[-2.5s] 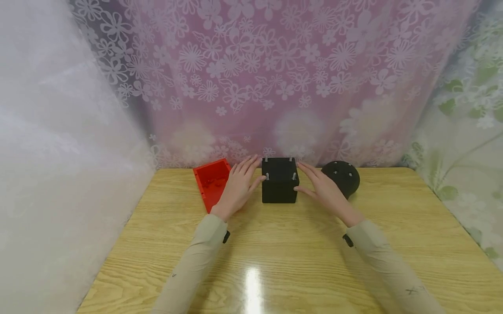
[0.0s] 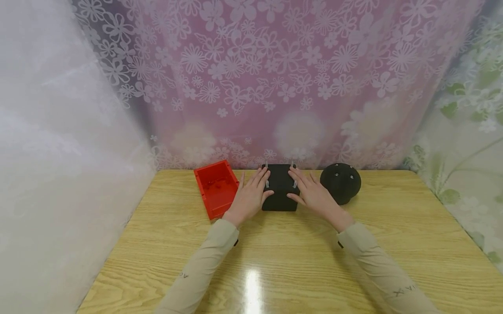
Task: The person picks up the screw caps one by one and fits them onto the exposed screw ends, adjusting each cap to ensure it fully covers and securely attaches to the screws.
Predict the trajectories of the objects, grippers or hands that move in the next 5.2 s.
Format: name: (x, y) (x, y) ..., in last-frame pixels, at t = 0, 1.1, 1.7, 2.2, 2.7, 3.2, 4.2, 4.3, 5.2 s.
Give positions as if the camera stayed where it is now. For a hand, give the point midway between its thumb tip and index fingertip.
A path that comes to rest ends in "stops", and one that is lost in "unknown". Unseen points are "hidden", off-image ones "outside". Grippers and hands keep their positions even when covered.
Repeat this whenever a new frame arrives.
black box with four screws: (280, 188) (280, 193) (280, 195) (280, 199) (280, 201) (280, 204) (280, 209) stops
right hand: (294, 184) (293, 190) (294, 193) (294, 195) (294, 199) (294, 202) (294, 207) stops

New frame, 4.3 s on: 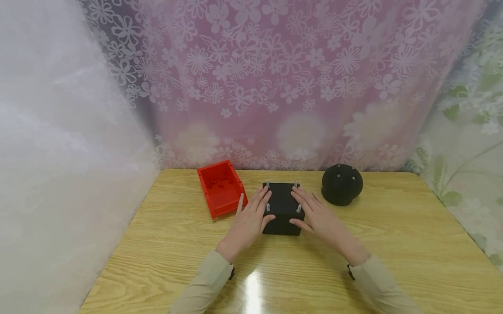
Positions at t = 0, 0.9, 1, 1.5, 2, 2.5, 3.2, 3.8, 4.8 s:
small red screw cap: hidden hidden hidden hidden hidden hidden hidden (235, 183) (252, 182)

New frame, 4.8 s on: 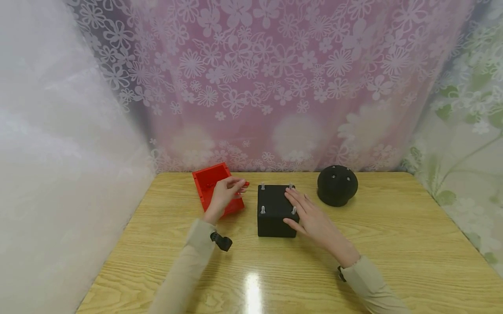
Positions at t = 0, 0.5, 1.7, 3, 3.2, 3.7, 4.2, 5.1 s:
small red screw cap: (247, 184) (255, 182) (262, 183) stops
left hand: (251, 180) (260, 179) (267, 178) (268, 180) (268, 181) (269, 183) (254, 177) (231, 168)

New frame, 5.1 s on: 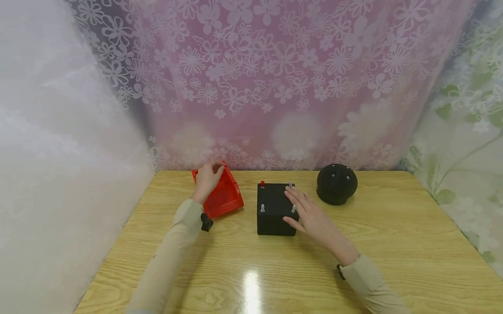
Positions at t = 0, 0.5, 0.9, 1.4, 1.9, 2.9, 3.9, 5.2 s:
small red screw cap: hidden hidden hidden hidden hidden (229, 180) (248, 178) (283, 176)
left hand: (230, 166) (228, 173) (229, 177) (228, 186) (227, 185) (235, 178) (253, 175) (289, 173)

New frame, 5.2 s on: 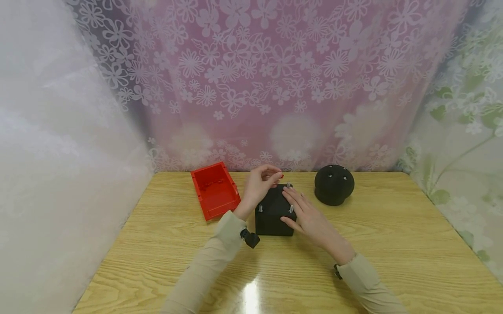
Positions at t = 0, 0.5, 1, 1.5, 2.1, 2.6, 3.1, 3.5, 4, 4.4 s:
small red screw cap: (281, 176) (288, 178) (288, 180) (288, 181) stops
left hand: (287, 173) (295, 173) (294, 176) (294, 179) (295, 178) (275, 165) (251, 159) (232, 156) (226, 169) (225, 176)

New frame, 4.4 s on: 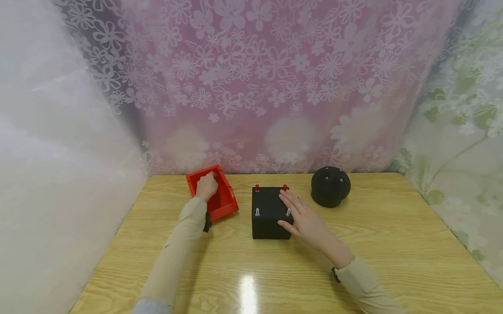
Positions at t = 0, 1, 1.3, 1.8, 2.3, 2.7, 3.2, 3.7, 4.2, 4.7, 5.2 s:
small red screw cap: hidden hidden hidden hidden hidden (225, 185) (236, 191) (245, 196) (249, 202) (255, 207) (257, 207)
left hand: (221, 179) (221, 186) (221, 188) (225, 182) (226, 182) (230, 184) (241, 190) (250, 193) (253, 200) (259, 204) (262, 204)

